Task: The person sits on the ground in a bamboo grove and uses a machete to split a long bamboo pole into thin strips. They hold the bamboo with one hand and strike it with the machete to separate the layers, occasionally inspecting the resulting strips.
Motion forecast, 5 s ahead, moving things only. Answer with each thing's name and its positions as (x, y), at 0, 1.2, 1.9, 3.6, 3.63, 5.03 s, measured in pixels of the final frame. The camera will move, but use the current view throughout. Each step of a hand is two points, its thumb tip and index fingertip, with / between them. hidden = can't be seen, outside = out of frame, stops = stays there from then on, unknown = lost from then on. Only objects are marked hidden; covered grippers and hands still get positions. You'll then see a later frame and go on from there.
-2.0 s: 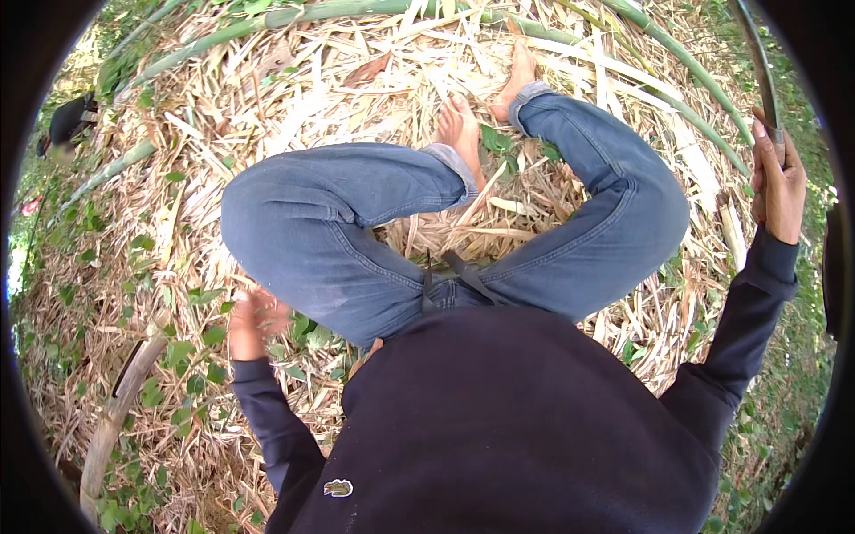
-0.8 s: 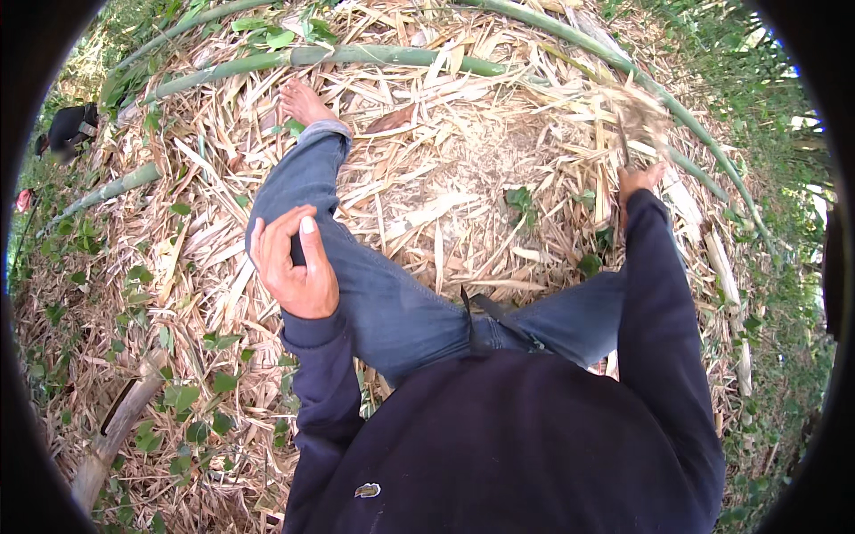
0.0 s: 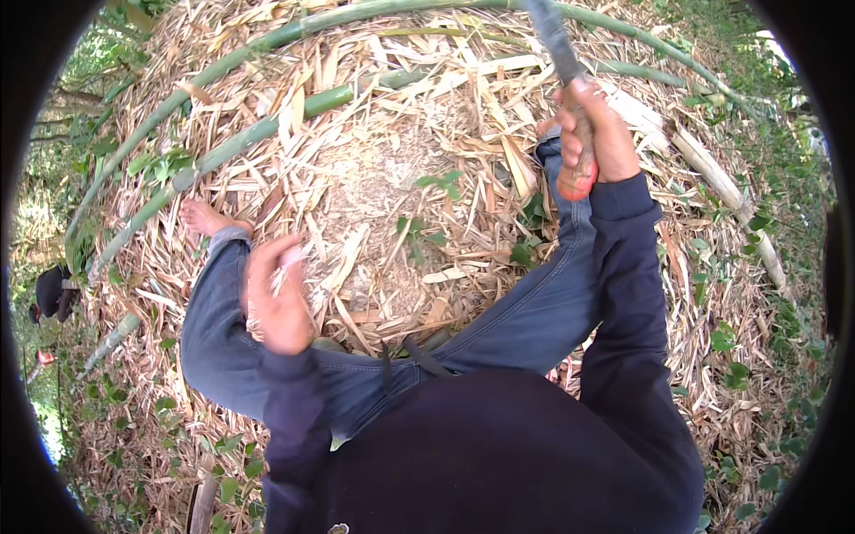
machete with orange handle: (569, 80) (618, 126) (420, 82) (252, 321) (250, 307) (303, 249)
split bamboo strip: hidden (298, 122) (363, 113) (40, 370) (43, 360) (226, 279)
left hand: (306, 256)/(305, 241) (303, 73)/(302, 54) (323, 263)/(311, 232) unknown
right hand: (581, 93)/(563, 106) (614, 123)/(616, 141) (400, 117)/(405, 119) (272, 331)/(274, 346) (283, 327)/(281, 341) (344, 276)/(349, 264)

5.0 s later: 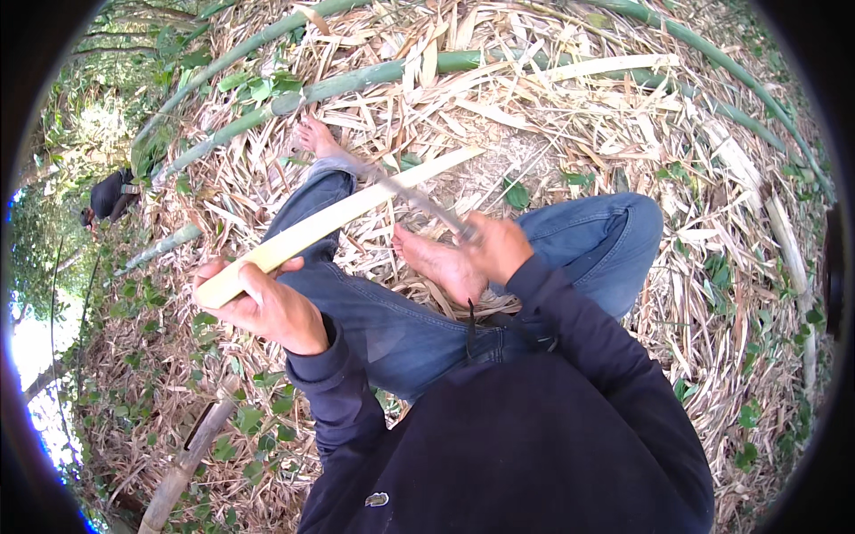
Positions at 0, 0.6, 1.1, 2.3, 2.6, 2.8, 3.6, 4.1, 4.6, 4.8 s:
machete with orange handle: (425, 203) (396, 214) (416, 217) (431, 205) (439, 196) (501, 178) (435, 202) (488, 188) (483, 193) (494, 185)
split bamboo strip: (341, 214) (326, 200) (311, 162) (351, 188) (352, 188) (351, 178) (357, 208) (349, 196) (341, 198) (336, 189)
left hand: (242, 265)/(206, 259) (230, 235)/(206, 234) (206, 166)/(191, 174) (216, 232)/(193, 223) (224, 225)/(197, 218) (227, 212)/(203, 204) (243, 263)/(230, 253) (234, 240)/(224, 231) (231, 241)/(222, 229) (219, 238)/(211, 226)
right hand: (461, 242)/(469, 231) (462, 252)/(469, 241) (453, 306)/(470, 291) (479, 245)/(476, 229) (486, 243)/(485, 228) (504, 229)/(508, 218) (474, 251)/(476, 242) (499, 226)/(500, 216) (511, 228)/(514, 220) (516, 225)/(523, 220)

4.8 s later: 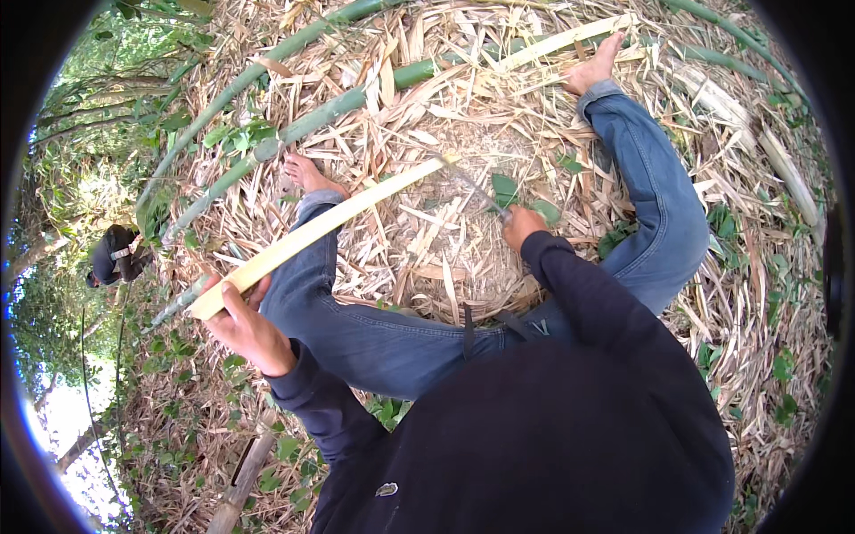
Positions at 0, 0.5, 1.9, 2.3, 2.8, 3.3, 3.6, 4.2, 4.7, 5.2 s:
machete with orange handle: (478, 191) (453, 169) (495, 194) (495, 187) (424, 213) (429, 242) (450, 228) (358, 287) (471, 183) (390, 260)
split bamboo strip: (318, 228) (223, 177) (312, 232) (311, 254) (333, 252) (333, 241) (335, 235) (328, 241) (332, 239) (330, 250)
left hand: (220, 291)/(212, 281) (110, 164)/(109, 127) (193, 301)/(197, 280) (215, 326)/(219, 307) (237, 345)/(237, 320) (218, 324)/(226, 315) (216, 317)/(221, 311) (222, 322)/(219, 314) (226, 319)/(225, 313) (237, 334)/(235, 316)
right hand: (507, 226)/(514, 220) (417, 224)/(426, 158) (499, 217)/(514, 221) (511, 253)/(522, 229) (460, 275)/(469, 267) (464, 271)/(470, 264) (481, 243)/(484, 238) (434, 288)/(441, 275) (486, 232)/(491, 226) (458, 279)/(465, 267)

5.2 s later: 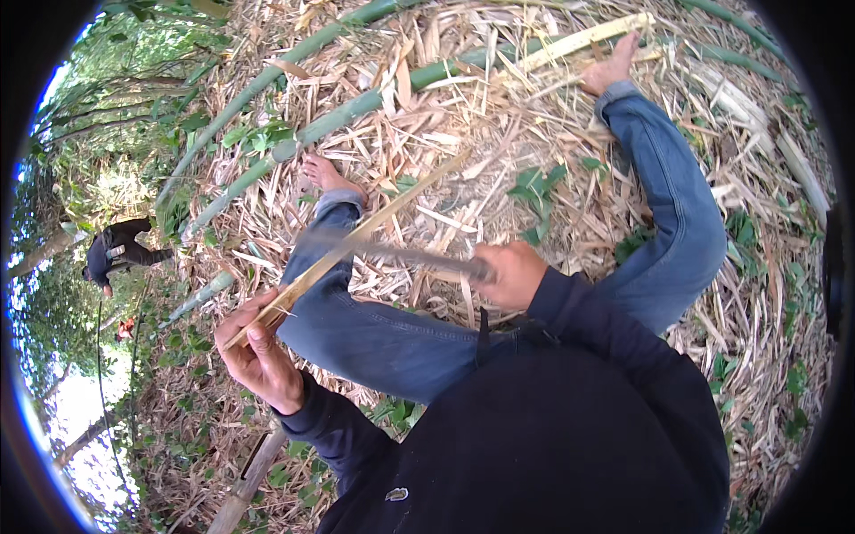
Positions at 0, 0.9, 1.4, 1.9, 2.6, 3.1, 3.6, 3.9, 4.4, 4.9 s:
machete with orange handle: (407, 256) (496, 183) (394, 270) (451, 205) (499, 184) (367, 288) (456, 217) (476, 203) (496, 196) (384, 255)
split bamboo strip: (345, 246) (351, 238) (344, 240) (343, 240) (344, 228) (332, 236) (334, 232) (335, 230) (332, 232) (329, 239)
left hand: (249, 329)/(248, 311) (243, 320)/(241, 305) (246, 337)/(250, 311) (241, 329)/(246, 304) (225, 318)/(231, 293) (220, 317)/(212, 307) (220, 311)/(216, 307) (220, 306)/(217, 305) (214, 301)/(220, 303) (220, 306)/(223, 308)
right hand: (476, 276)/(484, 264) (520, 221)/(523, 216) (477, 276)/(480, 265) (492, 252)/(497, 246) (522, 224)/(529, 224) (446, 306)/(447, 292) (493, 261)/(496, 255) (502, 244)/(507, 243) (511, 235)/(521, 235) (455, 292)/(458, 282)

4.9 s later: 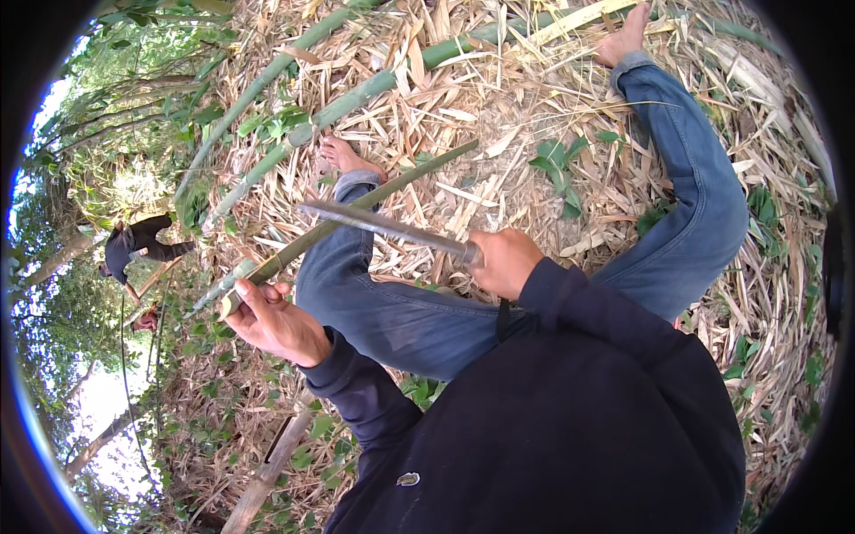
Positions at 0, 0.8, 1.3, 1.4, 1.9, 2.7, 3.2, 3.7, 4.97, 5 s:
machete with orange handle: (401, 231) (512, 180) (429, 232) (472, 185) (512, 182) (486, 190) (509, 172) (440, 199) (407, 243) (397, 248)
left hand: (237, 287)/(241, 289) (241, 290)/(243, 291) (250, 306)/(255, 297) (250, 307)/(254, 298) (248, 306)/(249, 290) (260, 317)/(251, 291) (249, 303)/(234, 268) (255, 313)/(241, 281) (258, 306)/(250, 287) (258, 305)/(250, 287)
right hand: (473, 266)/(477, 256) (535, 212)/(539, 207) (501, 249)/(504, 242) (512, 235)/(516, 231) (536, 217)/(543, 214) (521, 227)/(524, 225) (533, 219)/(537, 217) (496, 239)/(502, 235) (477, 260)/(485, 249) (476, 264)/(483, 252)

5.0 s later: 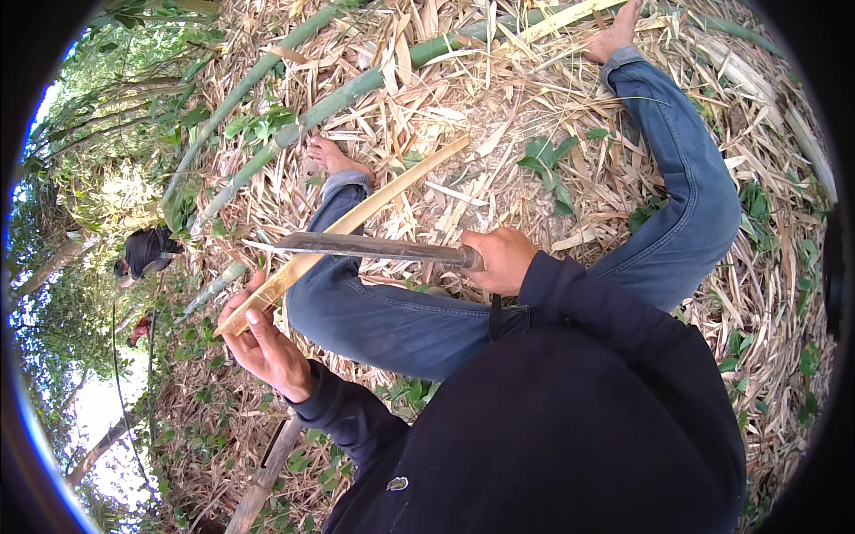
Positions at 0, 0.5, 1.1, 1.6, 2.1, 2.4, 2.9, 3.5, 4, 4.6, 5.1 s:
machete with orange handle: (387, 248) (416, 213) (465, 179) (494, 191) (429, 225) (431, 220) (491, 169) (498, 158) (467, 148) (571, 191) (539, 125)
split bamboo strip: (342, 227) (341, 233) (345, 229) (345, 227) (340, 235) (343, 234) (342, 227) (296, 236) (354, 129) (530, 192) (505, 205)
left hand: (249, 312)/(240, 293) (251, 318)/(243, 299) (249, 318)/(241, 300) (251, 316)/(244, 300) (256, 321)/(258, 309) (254, 320)/(252, 307) (250, 315)/(248, 302) (168, 305)/(155, 284) (246, 131)/(213, 119) (545, 273)/(548, 261) (532, 240)/(530, 229)
right hand: (468, 263)/(474, 251) (482, 243)/(486, 238) (515, 214)/(519, 209) (512, 217)/(515, 208) (497, 252)/(503, 248) (499, 242)/(504, 236) (521, 204)/(529, 201) (505, 193)/(517, 184) (488, 214)/(497, 214) (555, 223)/(554, 206) (553, 192)/(550, 180)

